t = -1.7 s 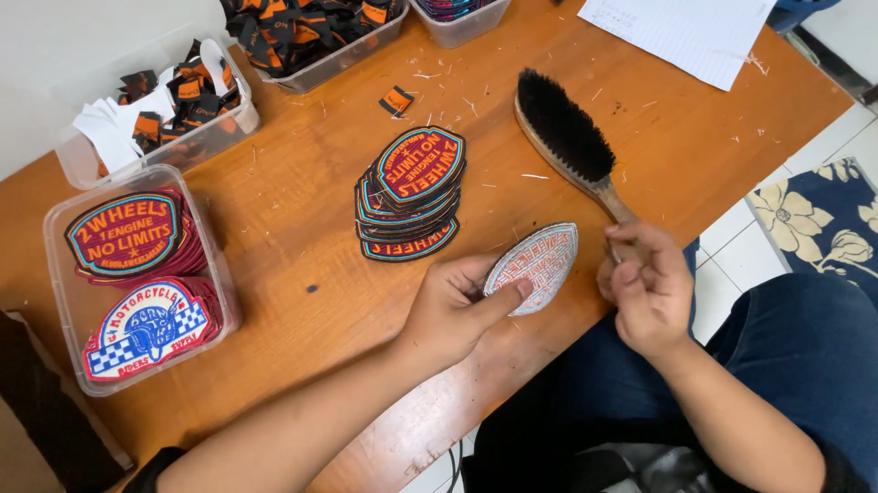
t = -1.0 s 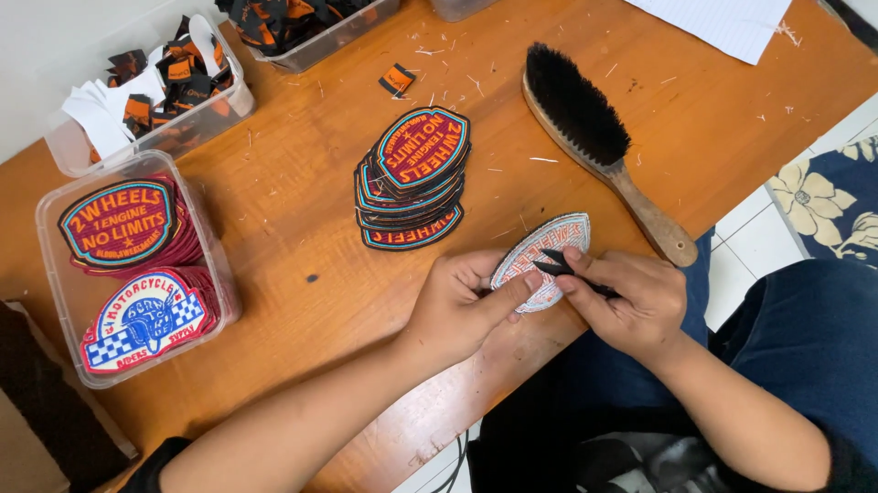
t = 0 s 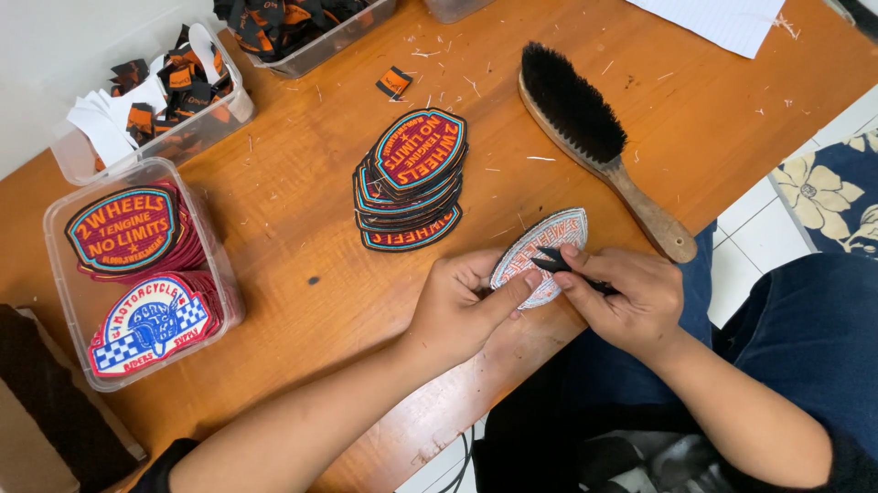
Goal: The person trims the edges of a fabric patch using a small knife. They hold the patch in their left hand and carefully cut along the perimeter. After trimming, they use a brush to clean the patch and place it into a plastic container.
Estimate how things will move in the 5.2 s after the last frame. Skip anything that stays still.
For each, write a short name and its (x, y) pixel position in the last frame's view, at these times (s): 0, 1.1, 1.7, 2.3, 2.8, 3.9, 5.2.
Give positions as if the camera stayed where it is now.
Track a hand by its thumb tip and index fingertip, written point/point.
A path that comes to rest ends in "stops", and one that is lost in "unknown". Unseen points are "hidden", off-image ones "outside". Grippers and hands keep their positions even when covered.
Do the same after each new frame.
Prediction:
embroidered patch with white backing: (540, 255) (540, 254) (539, 254) (545, 256) (539, 275) (548, 254) (553, 244)
small black thread snips: (569, 270) (567, 276) (566, 276) (590, 260) (603, 258) (572, 277) (631, 255)
left hand: (537, 276)/(535, 281) (537, 279)/(528, 294) (537, 276)/(530, 289) (544, 271)/(532, 291) (506, 253)/(516, 288) (529, 276)/(534, 265) (533, 283)/(522, 228)
right hand: (558, 267)/(561, 248) (557, 274)/(558, 256) (551, 270)/(550, 260) (580, 260)/(578, 229) (576, 258)/(582, 247) (561, 275)/(564, 247) (605, 240)/(603, 264)

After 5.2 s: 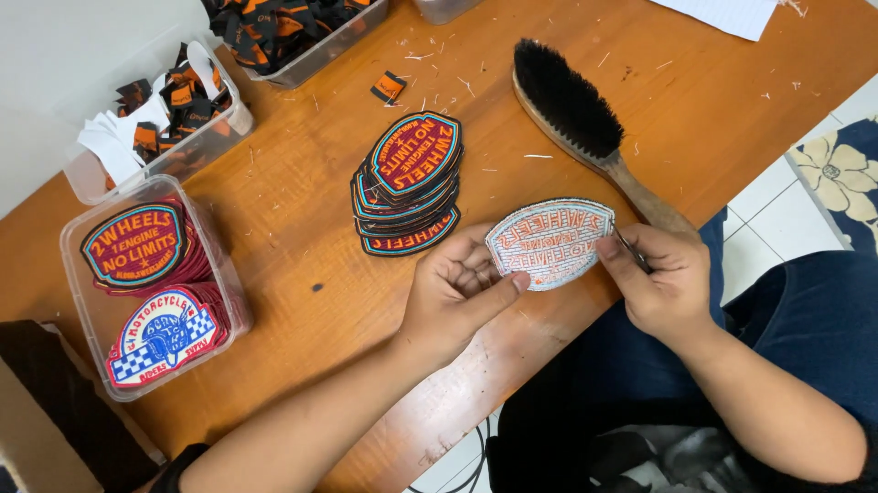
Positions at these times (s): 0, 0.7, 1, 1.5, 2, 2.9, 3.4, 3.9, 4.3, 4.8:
embroidered patch with white backing: (550, 242) (554, 242) (548, 256) (545, 258) (523, 268) (500, 251) (505, 255) (504, 244) stops
small black thread snips: (631, 251) (636, 240) (626, 249) (620, 261) (600, 260) (594, 258) (591, 261) (575, 262) stops
left hand: (530, 283)/(517, 228) (516, 280)/(520, 236) (529, 296)/(528, 256) (526, 270)/(528, 241) (538, 287)/(531, 260) (523, 260)/(513, 226) (523, 268)/(514, 233) (516, 263)/(510, 253) stops
right hand: (604, 236)/(603, 261) (614, 228)/(616, 266) (600, 230)/(597, 252) (592, 248)/(601, 267) (571, 266)/(579, 244) (585, 257)/(584, 234) (579, 260)/(582, 243) (560, 265)/(573, 245) stops

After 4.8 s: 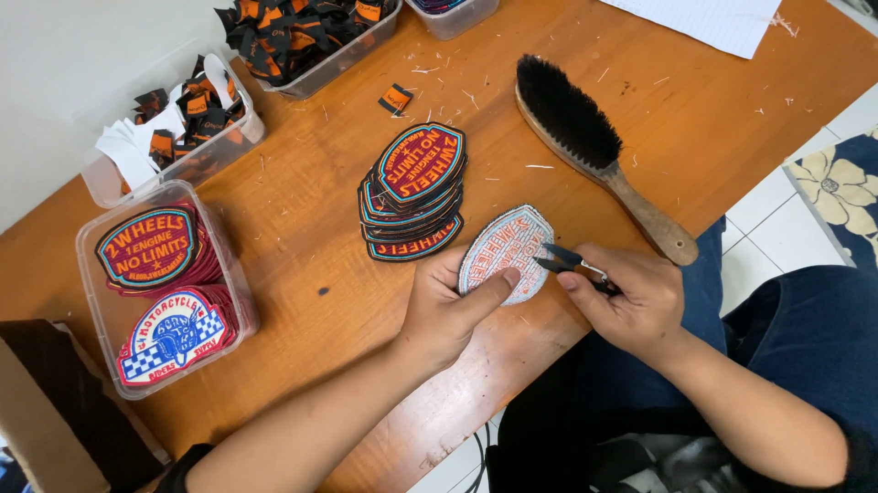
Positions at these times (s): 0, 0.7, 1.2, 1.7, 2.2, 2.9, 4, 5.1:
right hand: (562, 270)/(576, 253) (575, 266)/(574, 256) (556, 275)/(560, 261) (557, 271)/(557, 266) (573, 268)/(577, 256) (567, 258)/(579, 243) (573, 262)/(570, 256) (572, 264)/(574, 255)

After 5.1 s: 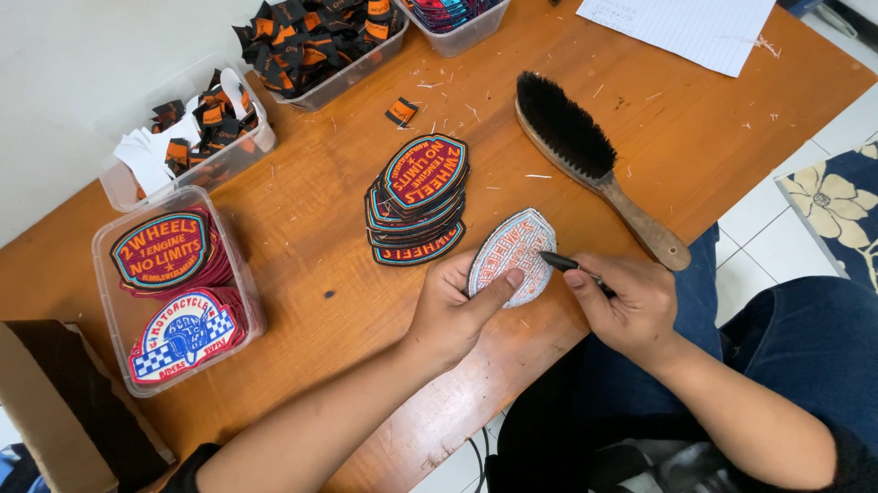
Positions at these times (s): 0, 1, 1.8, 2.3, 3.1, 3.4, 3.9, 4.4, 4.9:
embroidered patch with white backing: (513, 257) (510, 254) (509, 252) (507, 243) (512, 246) (510, 245) (508, 236) (496, 238) (502, 241)
small black thread snips: (576, 270) (563, 282) (566, 283) (556, 289) (553, 293) (566, 283) (545, 277) (554, 249) (543, 272)
left hand: (532, 265)/(522, 277) (513, 259)/(515, 272) (516, 254)/(518, 264) (495, 244)/(517, 245) (495, 253)/(520, 250) (494, 252)/(516, 247) (487, 248)/(511, 223) (477, 246)/(458, 195) (513, 292)/(492, 213)
right hand: (570, 267)/(572, 259) (553, 280)/(560, 269) (560, 279)/(564, 272) (548, 285)/(549, 277) (544, 289)/(546, 283) (563, 281)/(562, 274) (518, 281)/(525, 259) (530, 245)/(521, 251) (527, 268)/(521, 265)

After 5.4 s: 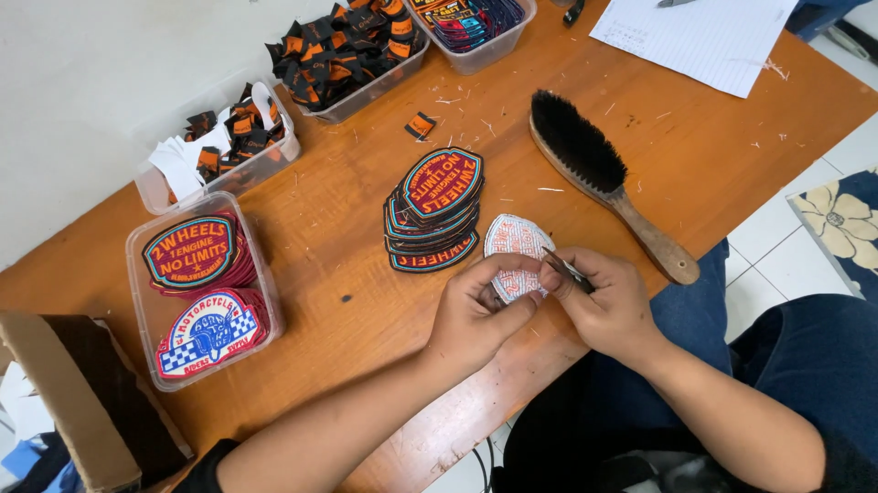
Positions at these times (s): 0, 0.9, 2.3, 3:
left hand: (544, 302)/(542, 268) (525, 278)/(525, 283) (534, 288)/(528, 254) (534, 298)/(529, 262)
right hand: (543, 267)/(540, 276) (574, 249)/(608, 302) (593, 245)/(611, 299) (590, 265)/(615, 301)

